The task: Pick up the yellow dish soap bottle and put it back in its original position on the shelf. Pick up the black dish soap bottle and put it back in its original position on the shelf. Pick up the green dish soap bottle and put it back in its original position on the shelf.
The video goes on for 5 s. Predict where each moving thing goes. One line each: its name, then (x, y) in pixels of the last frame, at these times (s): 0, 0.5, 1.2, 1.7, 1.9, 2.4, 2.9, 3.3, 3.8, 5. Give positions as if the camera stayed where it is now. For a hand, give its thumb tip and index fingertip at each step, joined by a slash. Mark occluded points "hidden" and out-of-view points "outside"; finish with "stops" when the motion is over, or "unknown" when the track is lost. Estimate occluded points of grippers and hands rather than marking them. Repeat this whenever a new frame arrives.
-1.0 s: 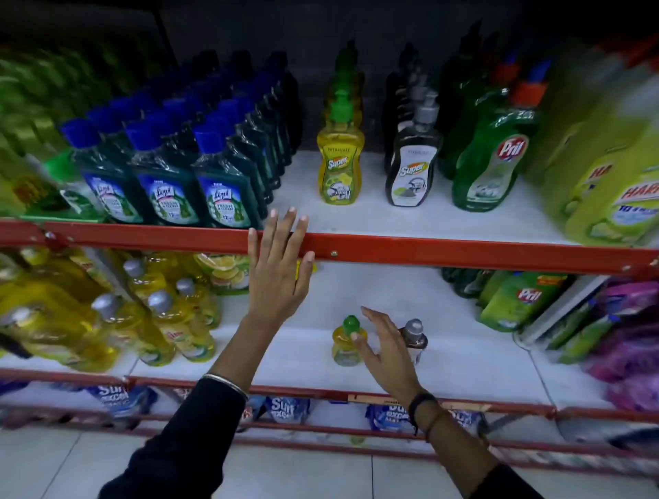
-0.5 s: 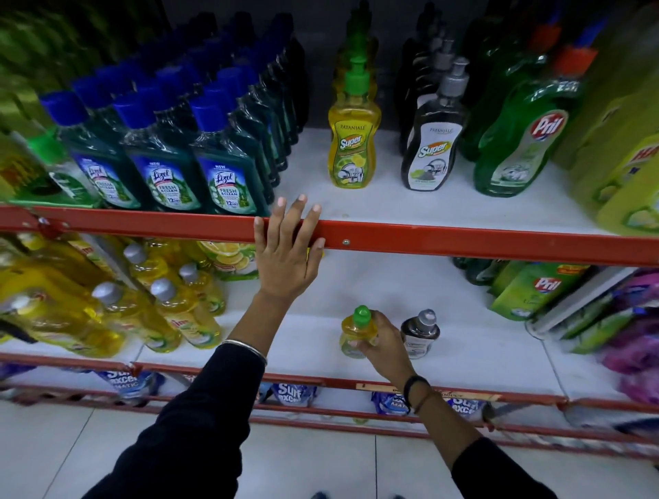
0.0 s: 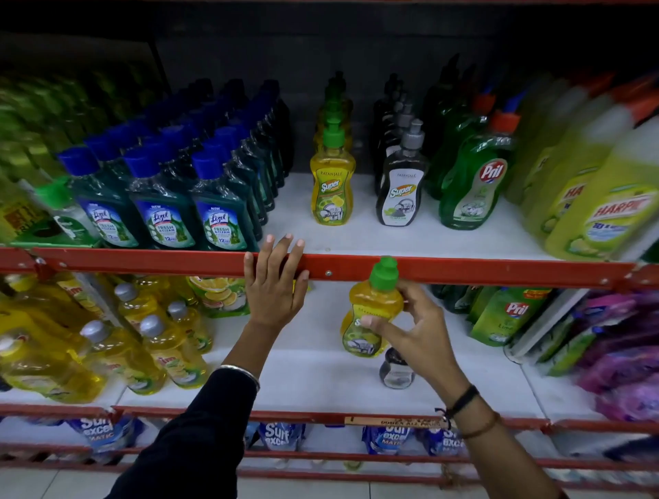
yellow dish soap bottle with green cap: (372, 311) (357, 196) (337, 203) stops
black dish soap bottle with grey cap: (396, 369) (396, 369) (396, 369) (396, 369) (407, 362) (430, 313) (441, 197) (415, 205) stops
left hand: (302, 262)/(294, 233) (301, 262)/(292, 233) (302, 264)/(293, 237) (300, 263)/(290, 239) (300, 263)/(288, 238) (301, 262)/(288, 238) (301, 262)/(288, 237) (301, 263)/(289, 239) (389, 246)/(378, 217) (397, 235)/(389, 198)
right hand: (362, 319)/(377, 282) (344, 198)/(370, 167) (374, 238)/(389, 211) (406, 382)/(410, 348) (405, 378)/(406, 353) (413, 318)/(428, 291) (432, 199)/(455, 175) (408, 204)/(430, 180) (576, 211)/(598, 203) outside

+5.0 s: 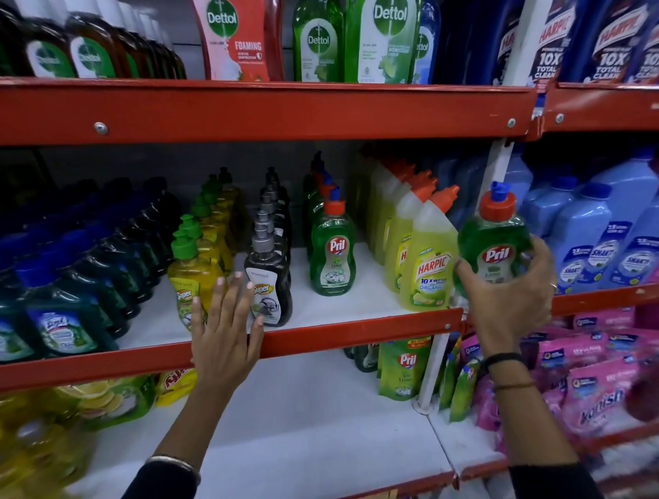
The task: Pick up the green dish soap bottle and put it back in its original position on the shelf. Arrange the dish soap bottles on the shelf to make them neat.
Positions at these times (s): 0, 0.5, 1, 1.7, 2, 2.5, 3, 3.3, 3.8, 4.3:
green Pril dish soap bottle: (492, 250) (344, 267) (337, 269) stops
left hand: (256, 312)/(243, 278) (256, 313)/(247, 279) (280, 318)/(276, 287) (304, 282)/(313, 248) (310, 285)/(315, 252) (235, 290)/(237, 259) (216, 293)/(245, 259) (214, 297)/(241, 263) (219, 296)/(244, 265) (121, 298)/(154, 267)
right hand: (460, 256)/(529, 238) (317, 269)/(371, 249) (365, 258)/(367, 256) (384, 268)/(357, 268) (383, 268)/(357, 269) (312, 317)/(299, 295) (306, 281)/(281, 266) (308, 279)/(280, 269) (304, 278)/(285, 268) (256, 322)/(251, 300)

